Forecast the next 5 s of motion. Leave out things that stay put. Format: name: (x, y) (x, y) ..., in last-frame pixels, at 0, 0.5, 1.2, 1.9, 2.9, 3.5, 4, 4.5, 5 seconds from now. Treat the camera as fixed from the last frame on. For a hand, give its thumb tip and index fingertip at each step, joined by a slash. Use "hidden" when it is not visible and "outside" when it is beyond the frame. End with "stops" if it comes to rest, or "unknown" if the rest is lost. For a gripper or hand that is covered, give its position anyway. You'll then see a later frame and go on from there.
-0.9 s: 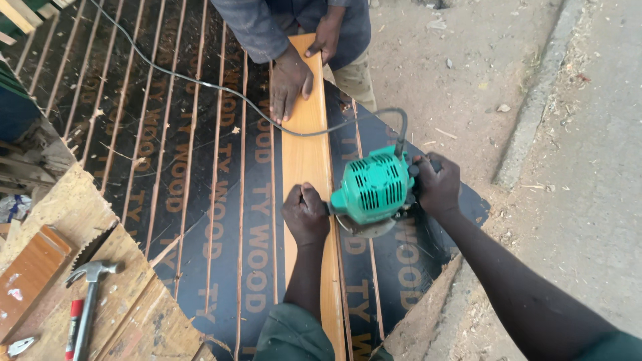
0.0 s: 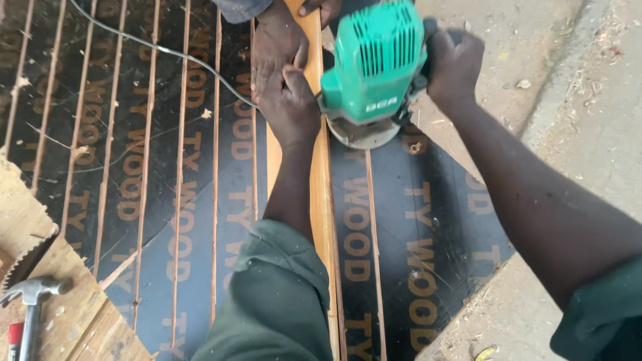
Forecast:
green electric wood router: (372, 75) (371, 46) (372, 72) (374, 72) (389, 242) (385, 155) (370, 23) (374, 70) (392, 275)
left hand: (288, 72)/(300, 70) (285, 38)/(301, 63) (285, 64)/(288, 53) (284, 69)/(298, 68) (292, 239)/(309, 257) (288, 149)/(302, 165) (288, 18)/(298, 36) (280, 67)/(285, 88) (288, 281)/(302, 295)
right hand: (431, 31)/(441, 58) (430, 5)/(436, 35) (433, 28)/(444, 52) (432, 28)/(440, 60) (450, 190)/(456, 216) (455, 108)/(455, 132) outside (441, 30)/(455, 56) (471, 227)/(465, 250)

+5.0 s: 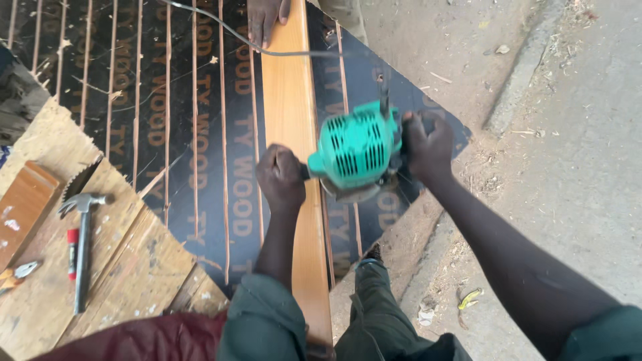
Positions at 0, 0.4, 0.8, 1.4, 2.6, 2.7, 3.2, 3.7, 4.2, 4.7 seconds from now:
green electric wood router: (356, 150) (365, 274) (372, 302) (395, 220) (411, 164) (412, 163) (405, 141) (397, 131) (398, 130) (415, 128)
left hand: (281, 152)/(292, 165) (292, 276)/(304, 289) (296, 307)/(306, 315) (312, 214)/(314, 231) (332, 158)/(338, 170) (333, 158)/(337, 172) (326, 134)/(331, 148) (321, 122)/(327, 135) (324, 121)/(330, 133) (338, 114)/(343, 129)
right hand: (413, 113)/(411, 135) (417, 234)/(421, 252) (425, 262)/(429, 277) (444, 185)/(453, 208) (463, 137)/(457, 148) (463, 140)/(455, 149) (460, 117)/(451, 126) (459, 197)/(445, 205) (418, 218)/(405, 215) (429, 254)/(420, 252)

